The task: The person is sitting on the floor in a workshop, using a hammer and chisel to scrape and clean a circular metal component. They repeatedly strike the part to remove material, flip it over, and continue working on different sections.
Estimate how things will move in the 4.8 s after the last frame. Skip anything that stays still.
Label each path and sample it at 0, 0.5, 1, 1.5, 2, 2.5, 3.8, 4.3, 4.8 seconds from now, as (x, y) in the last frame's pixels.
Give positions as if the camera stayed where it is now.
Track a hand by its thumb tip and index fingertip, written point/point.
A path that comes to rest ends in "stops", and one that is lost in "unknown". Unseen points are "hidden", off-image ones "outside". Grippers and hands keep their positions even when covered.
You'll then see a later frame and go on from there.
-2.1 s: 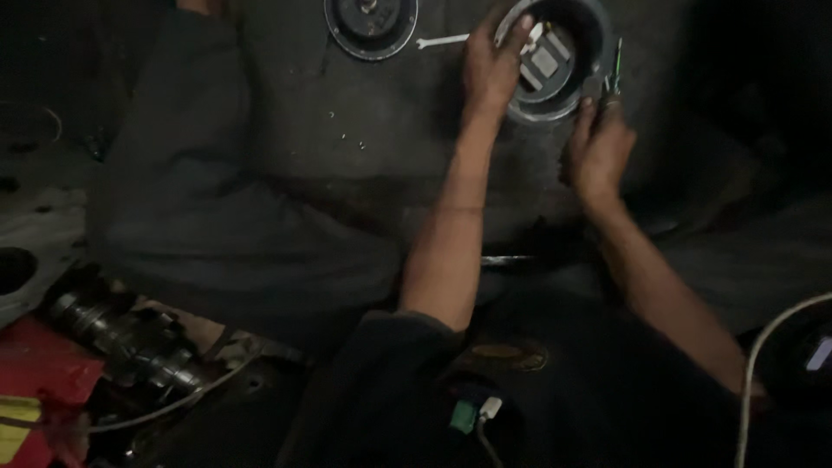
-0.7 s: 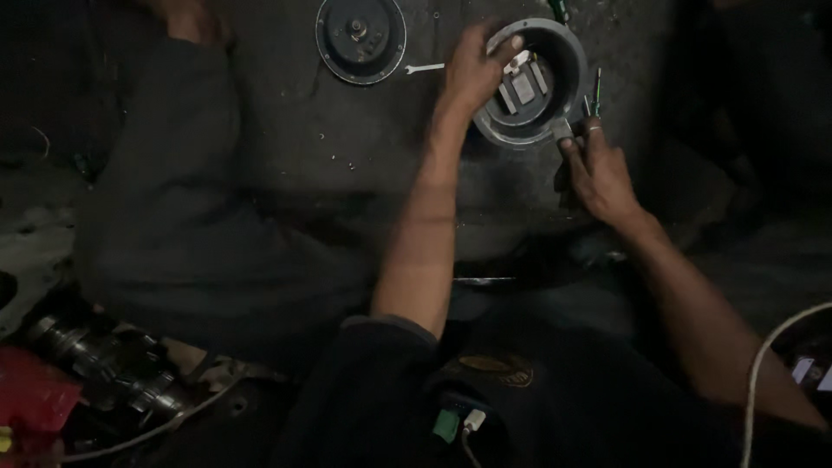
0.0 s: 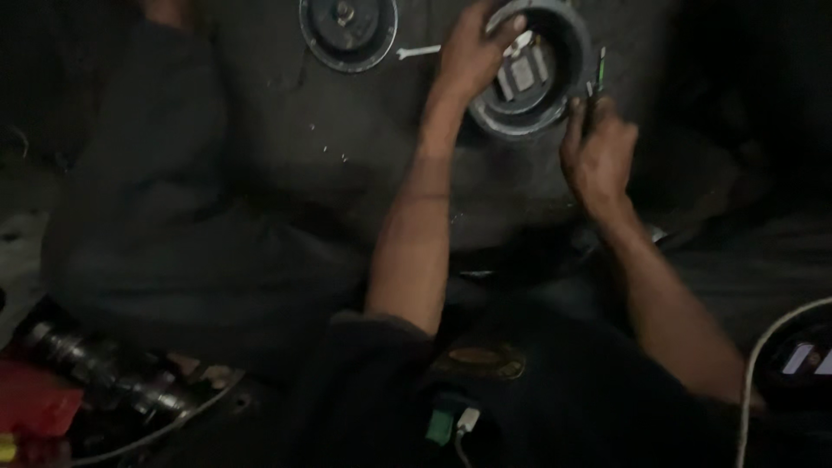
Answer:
round grey metal housing: (528, 68) (524, 71) (534, 67) (531, 55) (528, 58) (527, 62) (506, 73) (523, 56) (518, 62)
flat steel scraper blade: (584, 109) (548, 149) (567, 140) (580, 102) (574, 105) (548, 141) (546, 136) (570, 112) (556, 130)
left hand: (518, 29)/outside (520, 13)/outside (518, 18)/outside (516, 21)/(509, 9) (520, 11)/outside outside (525, 26)/outside (529, 14)/(525, 2) (534, 10)/(524, 1)
right hand: (563, 115)/(565, 127) (548, 128)/(556, 127) (562, 117)/(565, 121) (565, 112)/(570, 126) (556, 104)/(561, 111) (555, 115)/(559, 129) (544, 130)/(556, 138) (557, 109)/(565, 118) (557, 108)/(564, 122)

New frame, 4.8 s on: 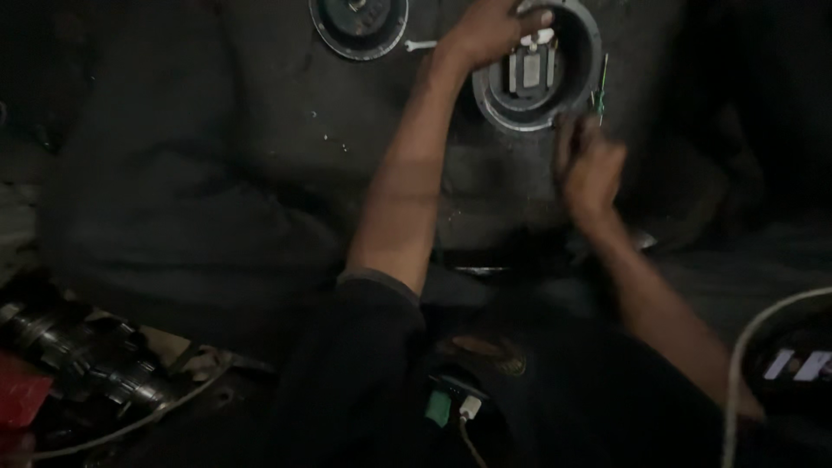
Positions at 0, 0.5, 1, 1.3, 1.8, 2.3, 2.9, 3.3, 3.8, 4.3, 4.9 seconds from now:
round grey metal housing: (537, 65) (541, 68) (546, 60) (544, 52) (539, 64) (526, 83) (534, 96) (535, 108) (538, 90) stops
flat steel scraper blade: (572, 135) (556, 155) (598, 109) (598, 99) (568, 134) (572, 139) (576, 151) (572, 158) (586, 125) (605, 147) (645, 141)
left hand: (558, 14)/(548, 5) (556, 13)/outside (553, 23)/outside (550, 17)/outside (553, 20)/outside (520, 40)/(506, 14) (538, 65)/(507, 27) (545, 61)/(525, 39) (540, 62)/(517, 33) (554, 62)/(514, 3) (514, 121)/(515, 96)
right hand: (575, 113)/(580, 127) (575, 115)/(576, 125) (571, 129)/(572, 138) (580, 119)/(580, 126) (566, 118)/(570, 136) (580, 134)/(573, 141) (578, 147)/(568, 162) (582, 153)/(576, 177) (586, 144)/(576, 167) (618, 131)/(603, 160) (659, 118)/(638, 143)

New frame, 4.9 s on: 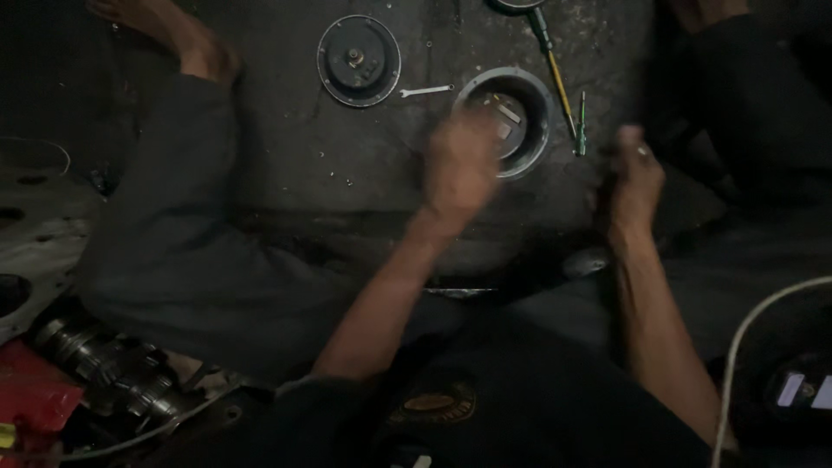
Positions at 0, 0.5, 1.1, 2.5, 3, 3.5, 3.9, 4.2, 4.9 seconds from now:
round grey metal housing: (507, 120) (505, 134) (513, 128) (497, 140) (504, 141) (501, 130) (504, 130) (505, 132) (502, 140)
flat steel scraper blade: (616, 156) (567, 134) (574, 137) (560, 176) (554, 182) (532, 159) (537, 162) (544, 153) (533, 196)
left hand: (488, 145)/(488, 122) (464, 124)/(449, 103) (465, 158)/(482, 131) (472, 191)/(478, 109) (509, 190)/(489, 96) (505, 185)/(487, 91) (506, 188)/(493, 92) (504, 183)/(493, 95) (503, 180)/(496, 90)
right hand: (626, 133)/(610, 158) (546, 139)/(552, 148) (579, 155)/(572, 140) (534, 173)/(536, 174) (554, 185)/(565, 154) (539, 194)/(542, 151) (542, 193)/(546, 152) (545, 182)/(549, 145) (540, 185)/(544, 155)

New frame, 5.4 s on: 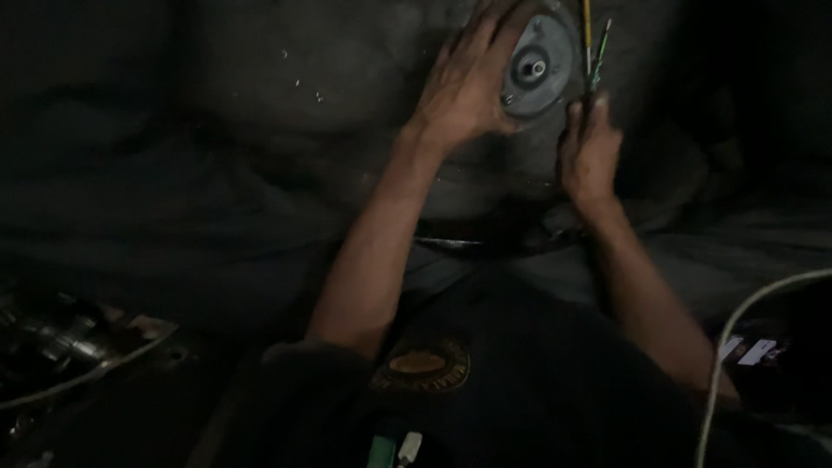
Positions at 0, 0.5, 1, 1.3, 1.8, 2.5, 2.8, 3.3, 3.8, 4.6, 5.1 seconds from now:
round grey metal housing: (533, 64) (531, 72) (529, 78) (532, 78) (537, 63) (535, 76) (538, 68) (509, 70) (516, 64) (520, 56) (516, 79)
flat steel scraper blade: (584, 110) (577, 120) (553, 140) (553, 133) (560, 129) (568, 122) (576, 119) (588, 145) (656, 33) (630, 33) (607, 77)
left hand: (518, 132)/(531, 12) (518, 133)/(535, 15) (516, 130)/(535, 12) (519, 128)/(538, 11) (522, 125)/(542, 6) (521, 125)/(538, 1) (517, 130)/(530, 4) (497, 138)/(515, 8) (497, 137)/(520, 5) (501, 135)/(525, 2) (495, 130)/(527, 4)
right hand: (574, 120)/(578, 118) (572, 117)/(580, 113) (566, 121)/(563, 125) (556, 130)/(546, 145) (563, 115)/(550, 140) (576, 104)/(563, 123) (565, 100)/(564, 117) (593, 104)/(578, 92) (615, 54)/(599, 60) (576, 68)/(593, 73) (575, 60)/(593, 59)

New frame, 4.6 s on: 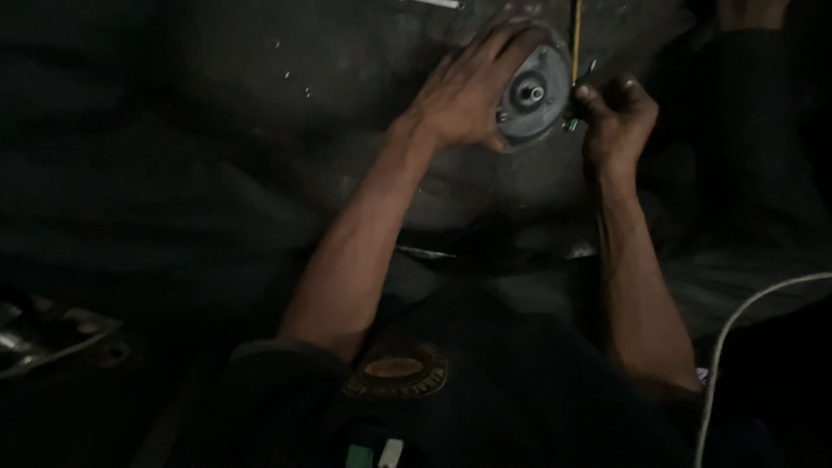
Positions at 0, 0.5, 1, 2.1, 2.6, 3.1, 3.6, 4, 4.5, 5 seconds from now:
round grey metal housing: (529, 90) (522, 110) (533, 87) (524, 106) (530, 91) (525, 109) (527, 90) (529, 98) (534, 118) (527, 197)
flat steel scraper blade: (627, 83) (603, 119) (611, 93) (611, 97) (629, 31) (613, 78) (626, 38) (619, 81) (670, 96) (590, 190)
left hand: (503, 161)/(539, 42) (496, 156)/(540, 44) (505, 159)/(536, 47) (499, 159)/(541, 42) (503, 163)/(546, 47) (499, 164)/(543, 47) (498, 163)/(542, 47) (491, 159)/(548, 47) (505, 182)/(551, 73) (498, 239)/(544, 157)
right hand: (575, 108)/(590, 115) (575, 100)/(592, 101) (573, 116)/(589, 123) (581, 98)/(592, 99) (582, 93)/(607, 89) (585, 88)/(603, 80) (579, 96)/(595, 96) (584, 90)/(601, 84) (621, 116)/(641, 110) (582, 174)/(572, 181)

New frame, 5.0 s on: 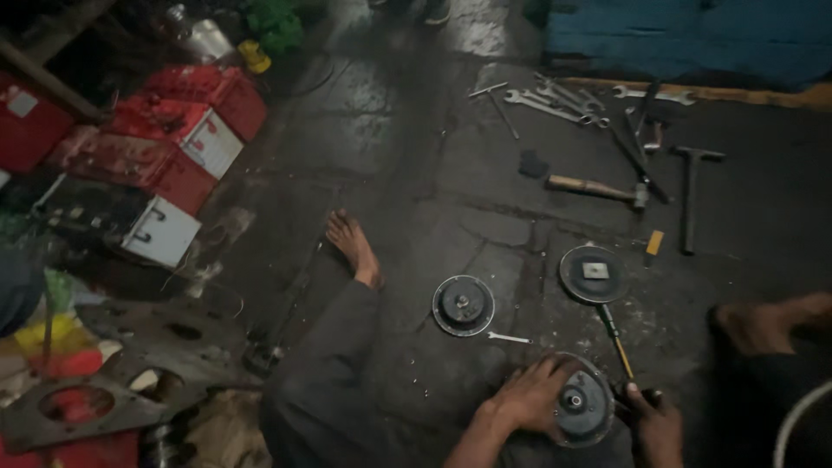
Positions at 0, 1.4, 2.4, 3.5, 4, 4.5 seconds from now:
round grey metal housing: (573, 399) (531, 377) (526, 368) (545, 334) stops
flat steel scraper blade: (646, 396) (657, 162) (593, 248) (623, 309) (603, 304) (583, 280)
left hand: (559, 443)/(576, 363) (550, 377)/(552, 349) (552, 371)/(557, 348) (569, 371)/(545, 302) stops
right hand: (631, 382)/(627, 390) (620, 190)/(627, 189) (582, 280)/(585, 282) (600, 312)/(609, 316) (586, 320)/(597, 313) (583, 313)/(593, 309)

